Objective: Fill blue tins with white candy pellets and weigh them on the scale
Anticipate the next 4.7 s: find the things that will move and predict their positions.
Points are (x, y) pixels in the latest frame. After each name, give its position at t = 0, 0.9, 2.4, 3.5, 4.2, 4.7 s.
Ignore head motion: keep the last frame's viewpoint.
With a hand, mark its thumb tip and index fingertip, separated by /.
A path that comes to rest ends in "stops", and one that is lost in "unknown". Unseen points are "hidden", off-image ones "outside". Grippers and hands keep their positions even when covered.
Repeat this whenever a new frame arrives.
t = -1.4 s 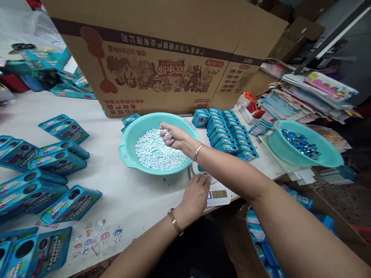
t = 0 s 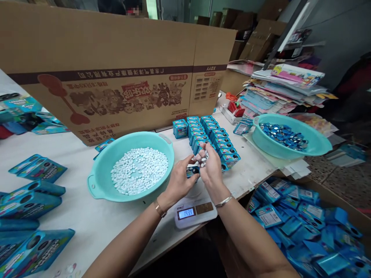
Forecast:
handful of white candy pellets: (203, 159) (243, 173) (241, 180) (209, 158) stops
left hand: (196, 174)/(195, 156) (178, 189)/(174, 172) (190, 187)/(189, 170) (195, 178)/(197, 166) (196, 177)/(200, 163) (194, 175)/(198, 164)
right hand: (207, 140)/(203, 146) (242, 160)/(241, 165) (239, 168)/(238, 171) (212, 145)/(208, 150) (213, 145)/(211, 151) (212, 148)/(209, 151)

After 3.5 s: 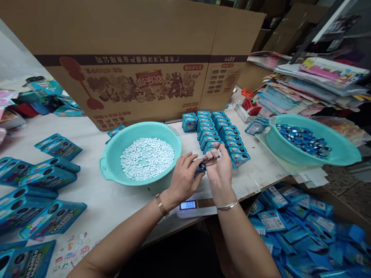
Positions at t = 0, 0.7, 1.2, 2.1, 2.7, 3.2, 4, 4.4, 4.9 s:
handful of white candy pellets: (217, 154) (219, 156) (218, 157) (260, 199) (258, 197) (249, 186) (221, 156) (221, 153) (215, 154)
left hand: (201, 173)/(203, 161) (202, 171)/(207, 158) (199, 169)/(205, 158) (177, 183)/(181, 173) (177, 177)/(181, 177) (190, 171)/(192, 174) (154, 192)/(158, 187) (135, 167)/(139, 163) (189, 170)/(193, 159)
right hand: (222, 141)/(217, 146) (222, 141)/(220, 147) (221, 144)/(218, 147) (256, 186)/(259, 190) (257, 186)/(258, 188) (247, 172)/(247, 176) (221, 141)/(218, 146) (220, 140)/(218, 145) (217, 138)/(214, 145)

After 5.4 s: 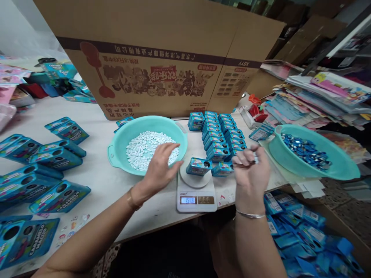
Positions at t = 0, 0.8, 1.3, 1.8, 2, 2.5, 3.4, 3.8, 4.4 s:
blue candy tin: (199, 167) (199, 167) (203, 167) (203, 167) (203, 168) (203, 168) (196, 127) stops
handful of white candy pellets: (255, 158) (257, 199) (244, 168) (230, 160) (230, 161) (241, 171) (259, 192) hidden hidden
left hand: (181, 161)/(182, 148) (190, 171)/(194, 157) (202, 174)/(206, 158) (227, 164)/(226, 165) (226, 163)/(223, 166) (208, 163)/(209, 163) (200, 120)/(204, 101) (97, 131)/(92, 110) (124, 142)/(128, 118)
right hand: (256, 144)/(253, 151) (257, 187)/(257, 190) (248, 154)/(242, 158) (236, 151)/(234, 152) (234, 152)/(233, 154) (249, 161)/(248, 164) (262, 184)/(263, 187) unknown

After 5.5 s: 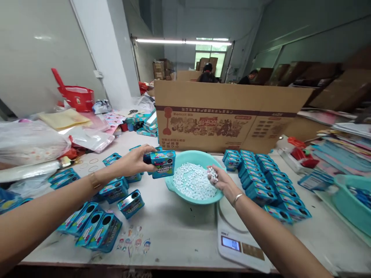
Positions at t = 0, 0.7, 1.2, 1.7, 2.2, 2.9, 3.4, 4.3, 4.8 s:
blue candy tin: (163, 164) (258, 212) (254, 209) (253, 210) (253, 210) (253, 197) (252, 200) stops
blue candy tin: (155, 158) (246, 201) (240, 200) (191, 218) (181, 215) stops
handful of white candy pellets: (212, 175) (270, 161) (318, 215) (337, 254) (319, 232) (269, 190) stops
left hand: (157, 167)/(158, 156) (245, 220)/(248, 207) (236, 207)/(239, 201) (188, 221)/(195, 209) (228, 225)/(227, 201) (255, 204)/(257, 198) (254, 204)/(256, 197) (257, 206)/(253, 192) (256, 205)/(254, 194)
right hand: (206, 166)/(208, 169) (266, 151)/(268, 153) (311, 204)/(321, 208) (331, 241)/(340, 241) (312, 218)/(321, 221) (278, 178)/(272, 181) (273, 179)/(270, 182) stops

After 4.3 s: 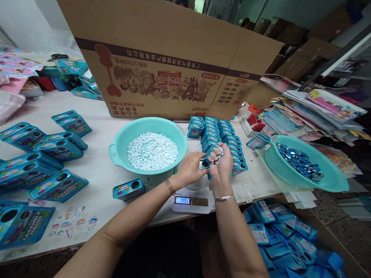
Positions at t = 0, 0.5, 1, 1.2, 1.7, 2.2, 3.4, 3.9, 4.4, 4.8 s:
blue candy tin: (203, 164) (204, 164) (204, 164) (204, 165) (199, 168) (203, 163) (196, 136) stops
blue candy tin: (129, 190) (129, 190) (129, 190) (129, 190) (129, 190) (129, 190) (129, 190) (129, 190) (200, 171) (201, 166)
handful of white candy pellets: (219, 154) (218, 154) (219, 154) (226, 152) (244, 163) (219, 163) (256, 199) (231, 184) (247, 194) (246, 185)
left hand: (208, 169)/(207, 157) (207, 168)/(207, 158) (208, 169)/(207, 159) (207, 171)/(205, 156) (201, 171)/(199, 153) (210, 163)/(211, 157) (199, 131)/(201, 111) (128, 196)/(120, 168) (194, 173)/(203, 149) (203, 172)/(204, 140)
right hand: (223, 142)/(221, 145) (223, 141)/(219, 146) (225, 141)/(222, 146) (229, 143)/(229, 147) (244, 153)/(245, 160) (218, 152)/(215, 157) (256, 193)/(256, 197) (231, 179)/(234, 181) (247, 187)/(247, 189) (246, 174)/(247, 178)

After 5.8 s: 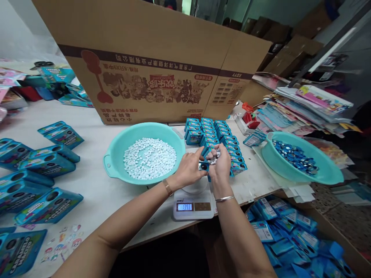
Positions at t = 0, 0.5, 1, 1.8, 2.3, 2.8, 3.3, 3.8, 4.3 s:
blue candy tin: (203, 167) (203, 165) (202, 167) (187, 171) (187, 171) (187, 171) (201, 169) (196, 169) (195, 163)
left hand: (206, 172)/(206, 149) (204, 171)/(207, 149) (207, 172)/(207, 149) (145, 209)/(143, 195) (139, 214)/(138, 199) (152, 212)/(152, 197) (196, 173)/(199, 152) (195, 171)/(196, 151) (196, 171)/(195, 150)
right hand: (220, 142)/(217, 148) (216, 149)/(214, 153) (223, 145)/(222, 155) (150, 151)/(152, 153) (141, 177)/(146, 169) (137, 163)/(137, 159) (208, 161)/(205, 162) (196, 165)/(197, 165) (200, 164)/(197, 164)

